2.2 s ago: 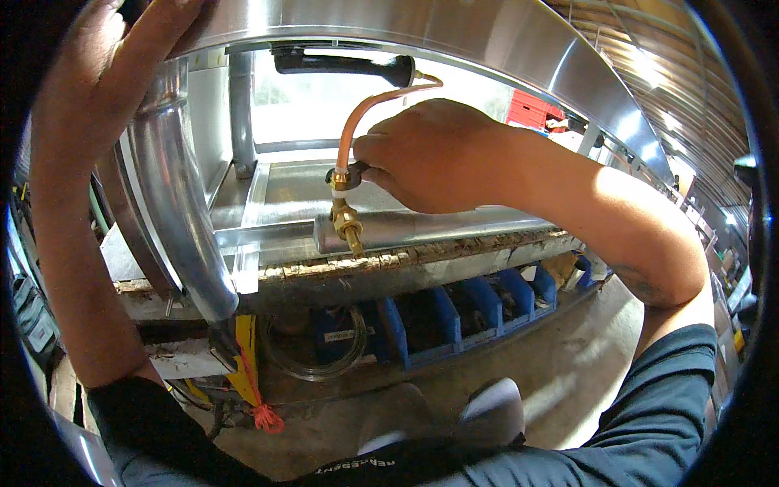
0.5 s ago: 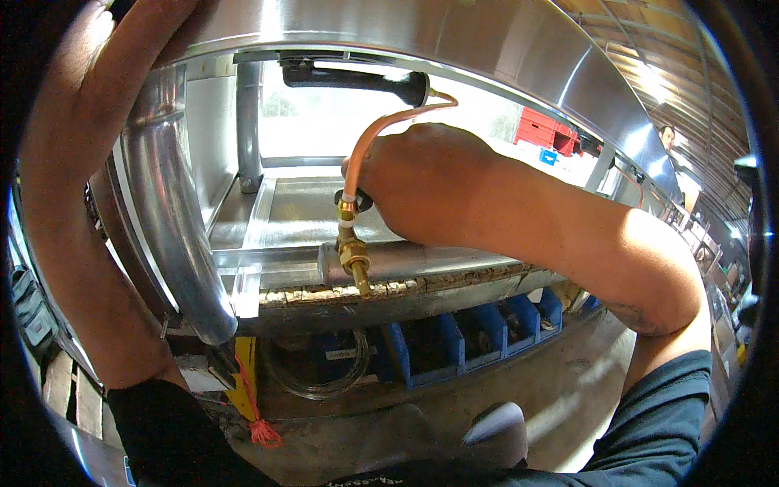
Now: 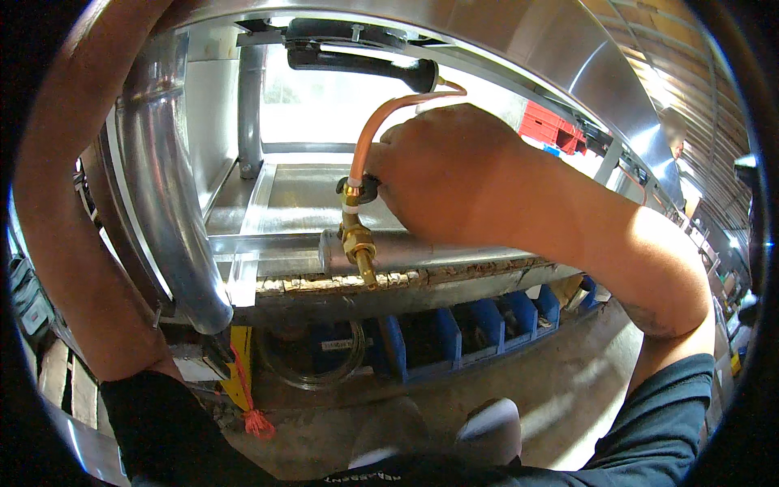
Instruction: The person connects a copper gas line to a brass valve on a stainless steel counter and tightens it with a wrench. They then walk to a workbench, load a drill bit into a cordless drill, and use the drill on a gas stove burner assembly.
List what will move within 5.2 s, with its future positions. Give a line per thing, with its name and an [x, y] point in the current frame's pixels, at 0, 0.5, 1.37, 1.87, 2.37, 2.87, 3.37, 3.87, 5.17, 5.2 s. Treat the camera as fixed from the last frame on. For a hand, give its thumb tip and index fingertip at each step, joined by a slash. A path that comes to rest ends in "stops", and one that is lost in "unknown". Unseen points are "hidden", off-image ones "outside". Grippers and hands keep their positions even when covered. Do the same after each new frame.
steel open-end wrench: [369, 185] [384, 180] [385, 168] [364, 182] [352, 191] [355, 187] [374, 187] [380, 187] [492, 247] [510, 244]
copper gas line with brass valve: [354, 183] [353, 181] [352, 183] [347, 183] [339, 182] [338, 180] [355, 176] [362, 173] stops
right hand: [410, 187]/[404, 181] [431, 191]/[416, 171] [434, 168]/[408, 156] [417, 174]/[381, 167] [401, 188]/[375, 178] [398, 199]/[388, 185] [431, 204]/[415, 180] [439, 212]/[429, 186] [533, 240]/[531, 221] [543, 235]/[542, 215]

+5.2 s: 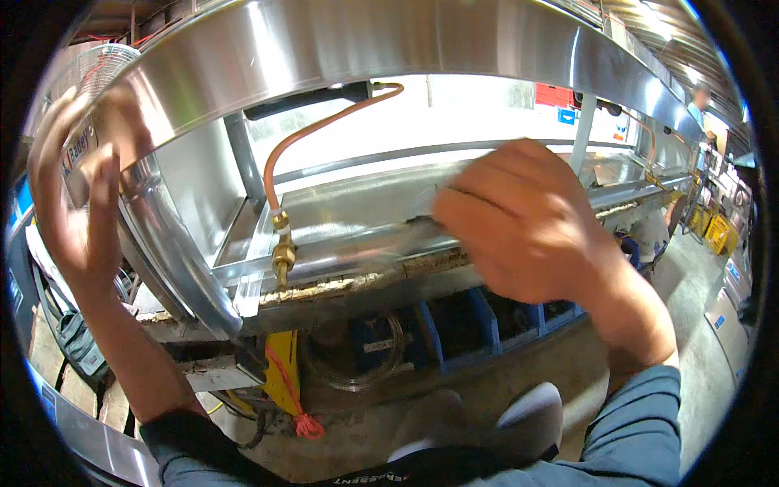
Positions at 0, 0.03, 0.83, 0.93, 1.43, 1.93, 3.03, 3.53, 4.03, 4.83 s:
steel open-end wrench: [416, 247] [448, 238] [509, 163] [506, 162] hidden hidden [712, 349] [704, 264] [676, 180] hidden
copper gas line with brass valve: [275, 209] [275, 209] [277, 217] [278, 214] [260, 283] hidden hidden hidden hidden hidden
left hand: [98, 143]/[87, 106] [105, 173]/[90, 129] [248, 202]/[274, 217] [228, 186]/[275, 201] [233, 230]/[224, 250] [325, 214]/[314, 216] [712, 302]/[697, 296] [707, 261]/[700, 267] [678, 184]/[678, 190] [666, 171]/[660, 166]
right hand: [473, 229]/[456, 210] [492, 219]/[479, 199] [527, 178]/[529, 170] [525, 178]/[529, 170] [512, 233]/[515, 213] [488, 289]/[484, 260] [721, 353]/[712, 366] [734, 297]/[731, 301] [725, 354]/[722, 363] [716, 251]/[715, 259]

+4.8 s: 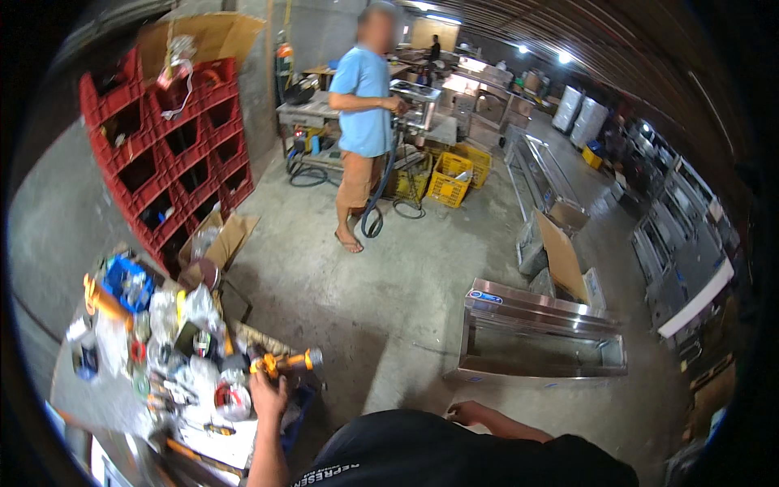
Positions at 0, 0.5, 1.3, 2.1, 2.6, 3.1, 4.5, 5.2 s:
orange and black cordless drill: [275, 364] [281, 372] [253, 287] [378, 170] [476, 196] [521, 195] [513, 199] [517, 170]
left hand: [279, 381]/[263, 372] [254, 359]/[235, 357] [249, 287]/[221, 276] [365, 226]/[345, 240] [460, 251]/[459, 261] [516, 249]/[517, 253] [508, 226]/[505, 260] [501, 202]/[506, 231]
right hand: [446, 419]/[450, 411] [464, 346]/[458, 344] [280, 284]/[279, 300] [367, 252]/[357, 260] [440, 254]/[457, 254] [491, 242]/[514, 244] [485, 237]/[489, 252] [494, 223]/[499, 207]

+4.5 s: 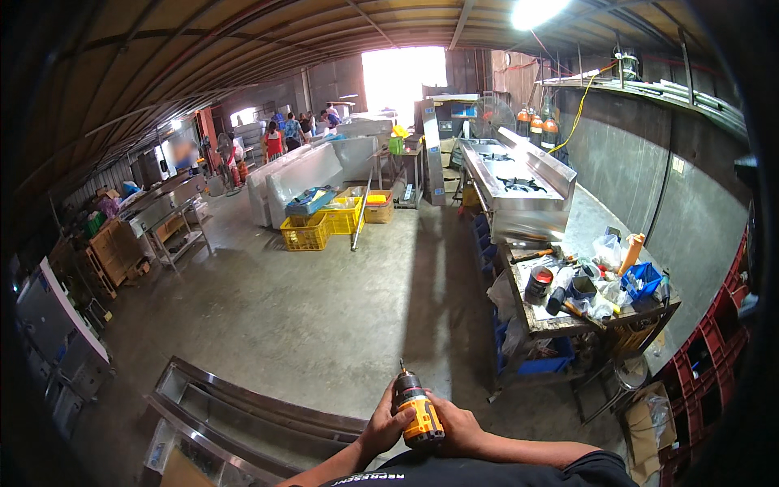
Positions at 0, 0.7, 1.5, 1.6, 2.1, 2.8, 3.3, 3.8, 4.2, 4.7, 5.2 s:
orange and black cordless drill: [417, 413] [427, 421] [407, 438] [406, 440] [405, 442] [410, 438] [418, 443] [430, 437] [445, 444] [500, 411] [572, 358]
left hand: [410, 409]/[409, 380] [423, 441]/[420, 388] [410, 396]/[410, 392] [408, 396]/[408, 394] [406, 397]/[407, 397] [416, 407]/[416, 397] [420, 412]/[424, 403] [436, 394]/[435, 398] [460, 410]/[455, 402] [514, 377]/[509, 371] [579, 326]/[573, 324]
right hand: [420, 443]/[428, 392] [427, 421]/[443, 388] [428, 434]/[417, 412] [427, 435]/[416, 414] [426, 437]/[415, 416] [432, 435]/[421, 412] [438, 437]/[417, 420] [444, 430]/[433, 406] [458, 433]/[446, 424] [506, 405]/[498, 394] [572, 358]/[567, 342]

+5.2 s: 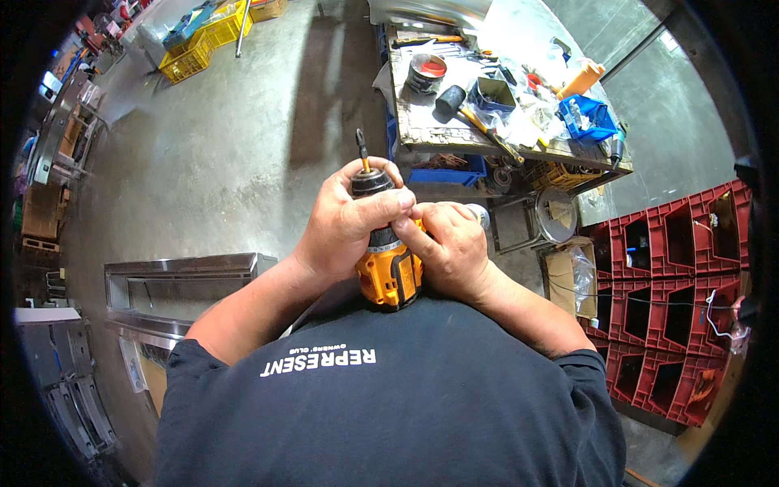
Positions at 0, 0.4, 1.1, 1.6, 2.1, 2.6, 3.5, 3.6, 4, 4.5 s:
orange and black cordless drill: [386, 256] [429, 172] [503, 65] [517, 13] [494, 38] [501, 47] [503, 49] [502, 50] [525, 45] [582, 16]
left hand: [400, 199]/[397, 185] [444, 112]/[441, 117] [504, 14]/[504, 21] outside [506, 9]/[499, 9] [516, 21]/[508, 20] [519, 20]/[512, 21] [516, 20]/[510, 20] [527, 12]/[535, 21] [583, 10]/outside
right hand: [406, 241]/[381, 220] [439, 174]/[436, 133] [462, 93]/[481, 60] [508, 27]/[491, 20] [491, 52]/[494, 29] [494, 61]/[498, 40] [499, 63]/[502, 40] [501, 64]/[505, 41] [505, 58]/[519, 40] [558, 40]/[533, 30]

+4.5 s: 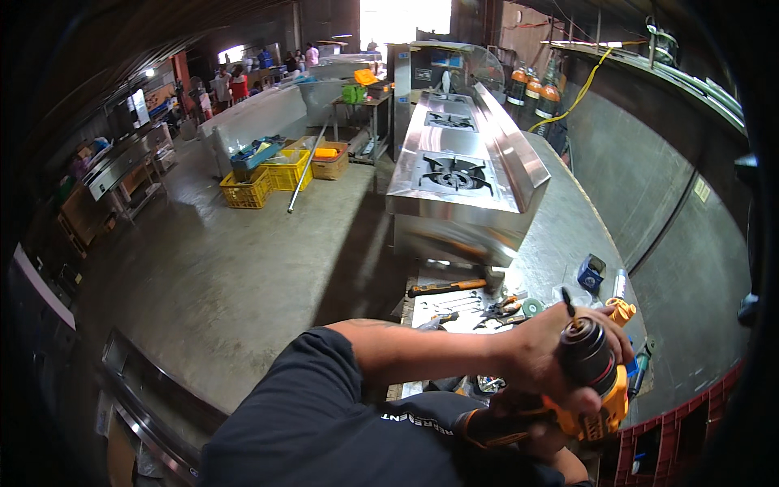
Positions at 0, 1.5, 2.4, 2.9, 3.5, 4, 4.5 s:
orange and black cordless drill: [590, 387] [478, 393] [478, 398] [479, 397] [482, 396] stops
left hand: [577, 424]/[615, 365] [504, 361]/[501, 350] [506, 360]/[505, 353] [507, 359]/[506, 352] [512, 369]/[511, 369] stops
right hand: [546, 410]/[525, 384] [498, 388]/[503, 371] stops

